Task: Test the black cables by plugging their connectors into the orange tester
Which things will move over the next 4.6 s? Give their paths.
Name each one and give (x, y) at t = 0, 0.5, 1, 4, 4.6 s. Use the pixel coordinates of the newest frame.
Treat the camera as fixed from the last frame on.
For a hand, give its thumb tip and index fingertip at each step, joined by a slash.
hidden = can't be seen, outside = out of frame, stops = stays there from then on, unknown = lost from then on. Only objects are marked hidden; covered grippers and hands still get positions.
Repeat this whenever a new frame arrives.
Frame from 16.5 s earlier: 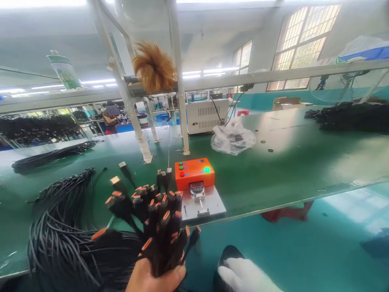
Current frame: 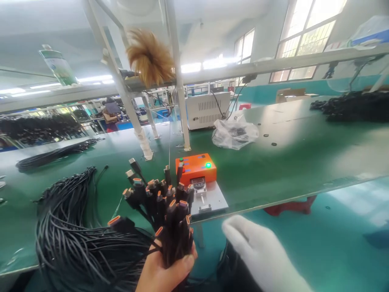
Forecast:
bundle of black cables: (170, 229) (172, 227) (163, 225) hidden (162, 217)
single black cable: hidden (196, 218) (210, 223) hidden hidden
left hand: (193, 251)/(189, 229) (196, 251)/(191, 229) (187, 243)/(185, 236) unknown
right hand: (222, 227)/(225, 238) (195, 233)/(193, 236) (213, 219)/(209, 225) (232, 246)/(231, 223) (217, 223)/(207, 236)

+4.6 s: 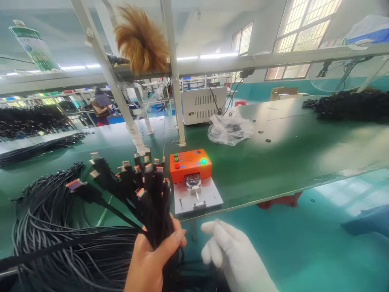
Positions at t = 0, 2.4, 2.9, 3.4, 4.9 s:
bundle of black cables: (153, 219) hidden (158, 226) (162, 225) (161, 218)
single black cable: hidden (197, 212) (220, 239) (229, 258) (223, 252)
right hand: (212, 224)/(202, 236) (197, 213)/(194, 220) (214, 235)/(214, 242) outside unknown

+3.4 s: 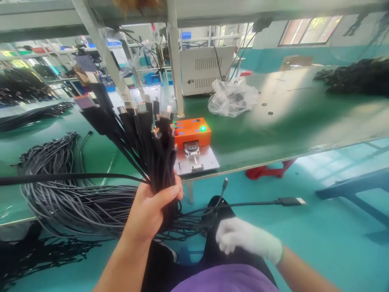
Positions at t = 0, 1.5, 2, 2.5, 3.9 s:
bundle of black cables: (159, 174) (158, 168) (156, 171) (159, 170) (145, 180)
left hand: (181, 185)/(180, 177) (178, 182)/(178, 174) (176, 186)/(175, 177) (178, 185)/(178, 177) (169, 189)/(171, 181)

